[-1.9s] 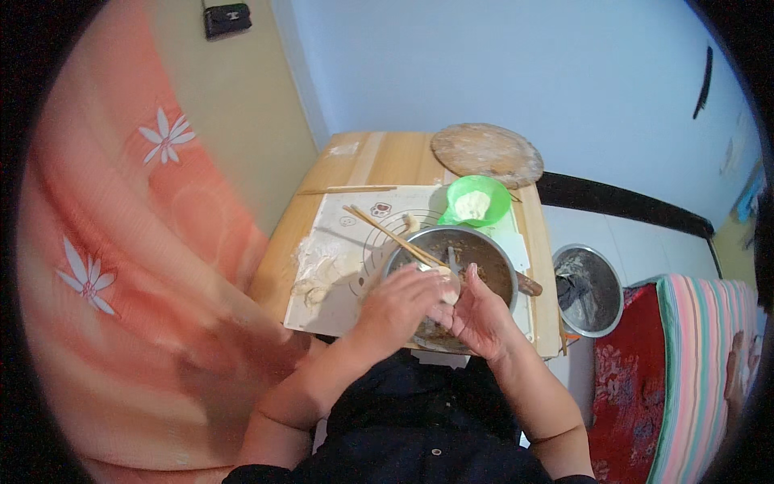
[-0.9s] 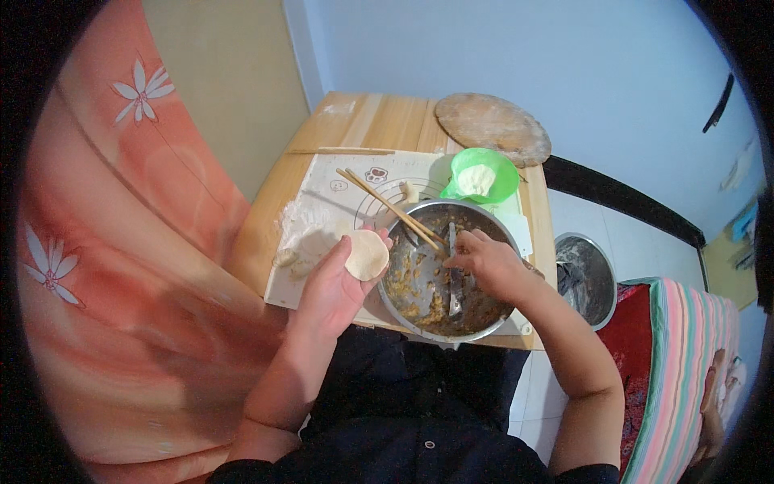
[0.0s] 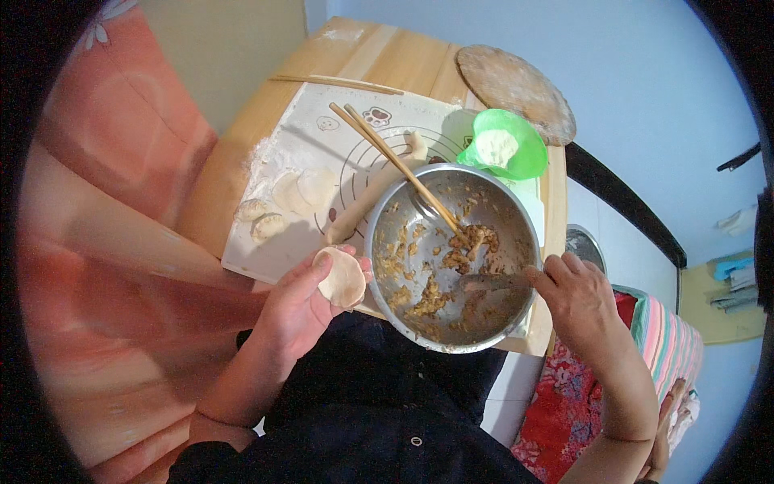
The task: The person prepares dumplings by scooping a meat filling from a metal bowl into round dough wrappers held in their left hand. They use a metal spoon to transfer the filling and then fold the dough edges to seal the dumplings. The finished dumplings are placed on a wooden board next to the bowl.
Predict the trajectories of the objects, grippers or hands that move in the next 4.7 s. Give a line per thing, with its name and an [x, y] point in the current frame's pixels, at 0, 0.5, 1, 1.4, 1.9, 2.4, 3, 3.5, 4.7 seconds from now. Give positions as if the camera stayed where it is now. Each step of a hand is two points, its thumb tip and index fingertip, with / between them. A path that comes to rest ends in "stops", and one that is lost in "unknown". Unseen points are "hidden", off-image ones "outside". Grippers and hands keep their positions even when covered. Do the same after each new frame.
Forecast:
round dough wrapper: [341, 277] [345, 278] [343, 280] [341, 283] [335, 285] [338, 262] [357, 200] [366, 181] [384, 152]
flat metal filling spoon: [498, 282] [513, 269] [508, 276] [510, 281] [518, 267] [478, 318] [487, 258] [490, 297] [478, 246]
darker wooden chopstick: [405, 171] [405, 171] [405, 171] [405, 171] [405, 171] [405, 171] [405, 171] [420, 181] [431, 162]
lighter wooden chopstick: [397, 168] [397, 168] [397, 168] [397, 168] [397, 168] [397, 168] [393, 179] [408, 175] [426, 163]
left hand: [323, 254]/[350, 250] [327, 257]/[354, 254] [326, 261]/[353, 257] [325, 263]/[350, 258] [319, 265]/[345, 259] [325, 241]/[353, 234] [347, 180]/[375, 176] [359, 159]/[382, 155] [375, 133]/[399, 133]
right hand: [548, 292]/[544, 280] [556, 311]/[544, 285] [560, 302]/[549, 283] [558, 300]/[546, 277] [565, 303]/[559, 278] [516, 341]/[513, 322] [524, 285]/[516, 269] [529, 320]/[523, 309] [499, 283]/[492, 262]

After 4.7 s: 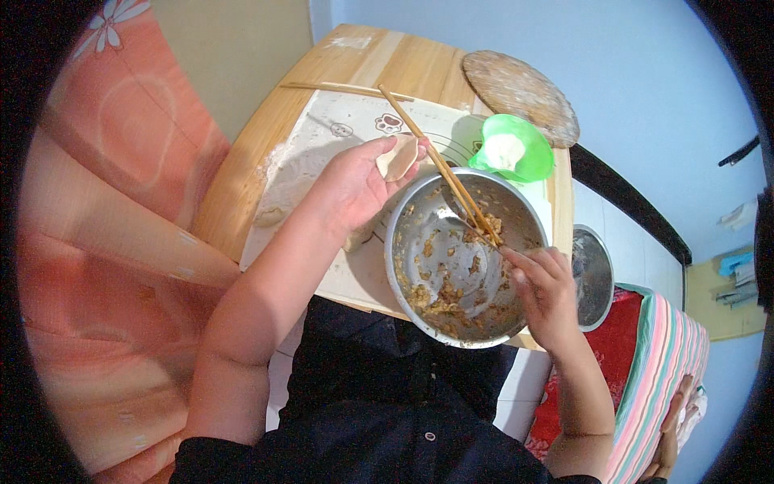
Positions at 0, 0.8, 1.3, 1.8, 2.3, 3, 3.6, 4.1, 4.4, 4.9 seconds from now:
round dough wrapper: [398, 157] [363, 201] [361, 233] [361, 237] [355, 252] [360, 263] [351, 269] [351, 276] [353, 279] [358, 239]
flat metal filling spoon: [490, 244] [491, 264] [516, 266] [508, 272] [478, 318] [483, 321] [515, 308] [503, 327] [519, 314] [528, 284]
darker wooden chopstick: [443, 166] [419, 209] stops
lighter wooden chopstick: [438, 167] [400, 212] stops
left hand: [389, 139]/[411, 139] [355, 184]/[380, 178] [351, 216]/[372, 207] [351, 221]/[375, 212] [348, 234]/[371, 222] [351, 248]/[375, 234] [343, 255]/[366, 239] [345, 260]/[367, 247] [347, 264]/[369, 251] [346, 222]/[368, 212]
right hand: [511, 280]/[504, 260] [533, 298]/[524, 284] [548, 306]/[542, 288] [541, 313]/[536, 299] [529, 338]/[520, 324] [524, 343]/[516, 329] [531, 352]/[534, 336] [519, 373]/[522, 356] [537, 349]/[539, 335] [552, 312]/[551, 307]

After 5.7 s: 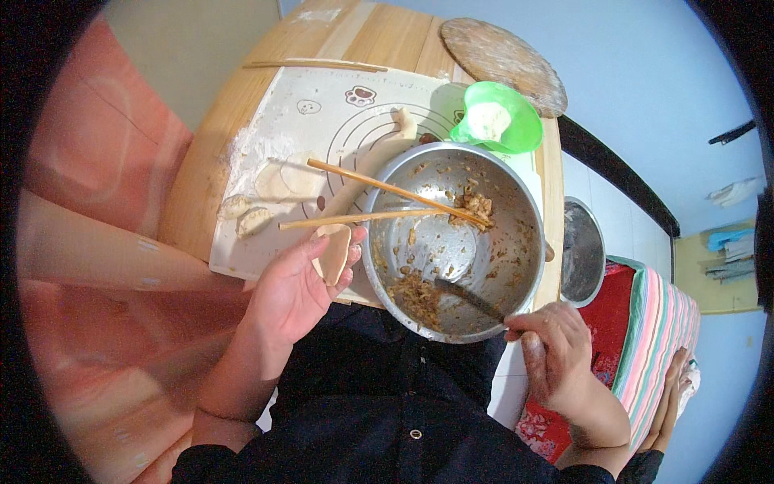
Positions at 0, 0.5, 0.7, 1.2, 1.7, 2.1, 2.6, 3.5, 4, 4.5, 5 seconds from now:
round dough wrapper: [333, 253] [366, 140] [429, 116] [439, 133] [347, 186] [299, 247] [299, 254] [304, 257] [327, 288] [365, 325] [390, 334]
flat metal filling spoon: [473, 300] [463, 267] [464, 267] [453, 272] [449, 292] [454, 304] hidden hidden [465, 291] [461, 316] [469, 331]
darker wooden chopstick: [399, 191] [426, 157] [454, 135] [469, 124] stops
lighter wooden chopstick: [375, 217] [414, 149] [450, 138] [485, 204] stops
left hand: [319, 235]/[346, 218] [364, 119]/[385, 120] [430, 93]/[445, 102] [441, 114]/[451, 116] [341, 163]/[370, 153] [289, 228]/[308, 214] [287, 234]/[305, 221] [293, 234]/[311, 221] [317, 271]/[337, 258] [351, 311]/[378, 299] [359, 304]/[403, 306]
right hand: [511, 341]/[509, 322] [506, 313]/[505, 284] [504, 313]/[502, 284] [492, 316]/[489, 293] [504, 315]/[495, 297] [493, 319]/[484, 295] [488, 192]/[490, 186] [499, 350]/[490, 325] [514, 324]/[506, 309] [522, 337]/[502, 328] [540, 342]/[513, 334]

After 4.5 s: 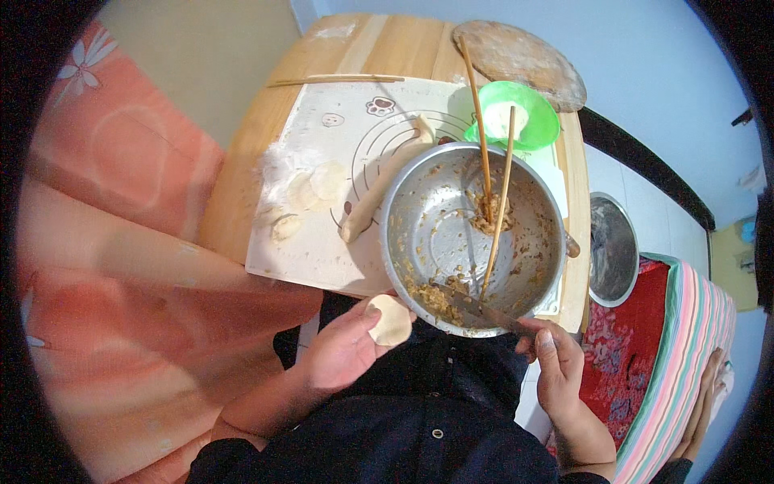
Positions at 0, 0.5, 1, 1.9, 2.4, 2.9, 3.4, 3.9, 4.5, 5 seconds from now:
round dough wrapper: [388, 321] [411, 329] [410, 340] [418, 335] [416, 338] [411, 335] [405, 328] stops
flat metal filling spoon: [481, 311] [489, 330] [497, 358] [497, 318] [474, 368] [497, 289] [478, 311] [477, 335] [500, 344] [483, 320]
left hand: [374, 307]/[402, 296] [381, 300]/[424, 302] [382, 307]/[428, 316] [389, 305]/[432, 310] [384, 304]/[433, 313] [382, 306]/[426, 312] [372, 299]/[415, 302] [364, 296]/[410, 298] [368, 302]/[414, 304] [373, 304]/[414, 304]
right hand: [542, 331]/[522, 323] [560, 336]/[534, 329] [550, 382]/[536, 365] [563, 321]/[537, 321] [532, 394]/[520, 375] [547, 328]/[535, 309] [531, 333]/[512, 324] [546, 359]/[524, 344] [552, 380]/[538, 363] [537, 349]/[525, 337]

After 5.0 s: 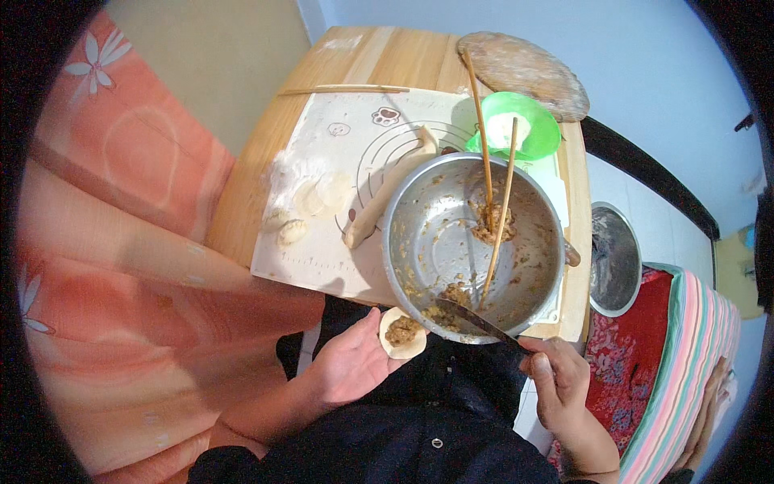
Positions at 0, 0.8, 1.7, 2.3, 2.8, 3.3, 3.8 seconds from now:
round dough wrapper: [403, 333] [406, 350] [437, 313] [408, 309] [447, 334] [457, 344] [457, 349]
flat metal filling spoon: [481, 324] [482, 358] [496, 356] [522, 265] stops
left hand: [374, 308]/[415, 309] [374, 321]/[423, 321] [407, 280]/[459, 284] [379, 279]/[427, 281] [424, 298]/[471, 306] [447, 328]/[478, 314] [462, 355]/[467, 294]
right hand: [536, 355]/[524, 343] [552, 410]/[538, 386] [551, 425]/[546, 408] [560, 289]/[552, 281] [520, 353]/[525, 346] [476, 366]/[477, 360] [479, 350]/[486, 344]

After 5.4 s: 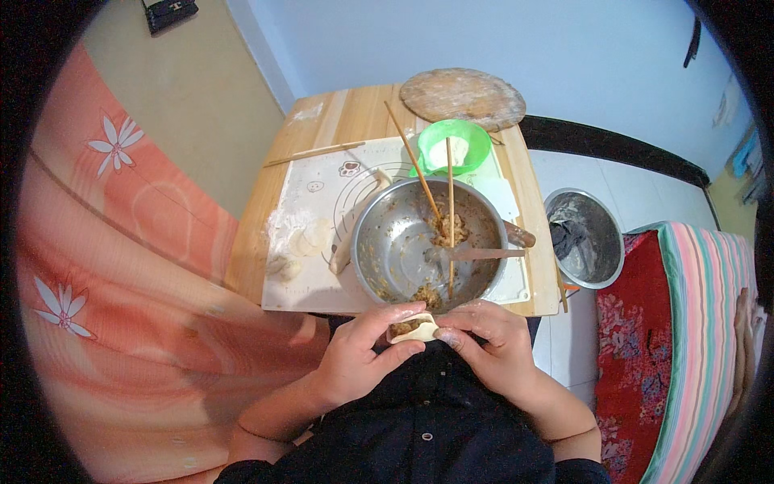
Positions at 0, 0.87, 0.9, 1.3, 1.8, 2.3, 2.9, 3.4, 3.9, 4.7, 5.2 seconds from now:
round dough wrapper: [414, 328] [424, 339] [424, 339] [424, 339] [428, 335] [434, 307] [432, 314] [433, 319] stops
left hand: [418, 350]/[418, 305] [426, 362]/[418, 331] [425, 362]/[418, 332] [427, 359]/[422, 337] [431, 357]/[431, 328] [441, 336]/[446, 303] [437, 332]/[440, 304] [437, 333]/[442, 304] [439, 337]/[440, 294] [439, 322]/[448, 296] [447, 332]/[449, 299]
right hand: [440, 337]/[441, 320] [447, 341]/[447, 328] [447, 342]/[447, 327] [449, 343]/[443, 326] [450, 334]/[450, 325] [451, 327]/[456, 310] [450, 332]/[446, 317] [456, 332]/[452, 310] [449, 333]/[433, 318] [463, 319]/[461, 294] [456, 328]/[442, 314]

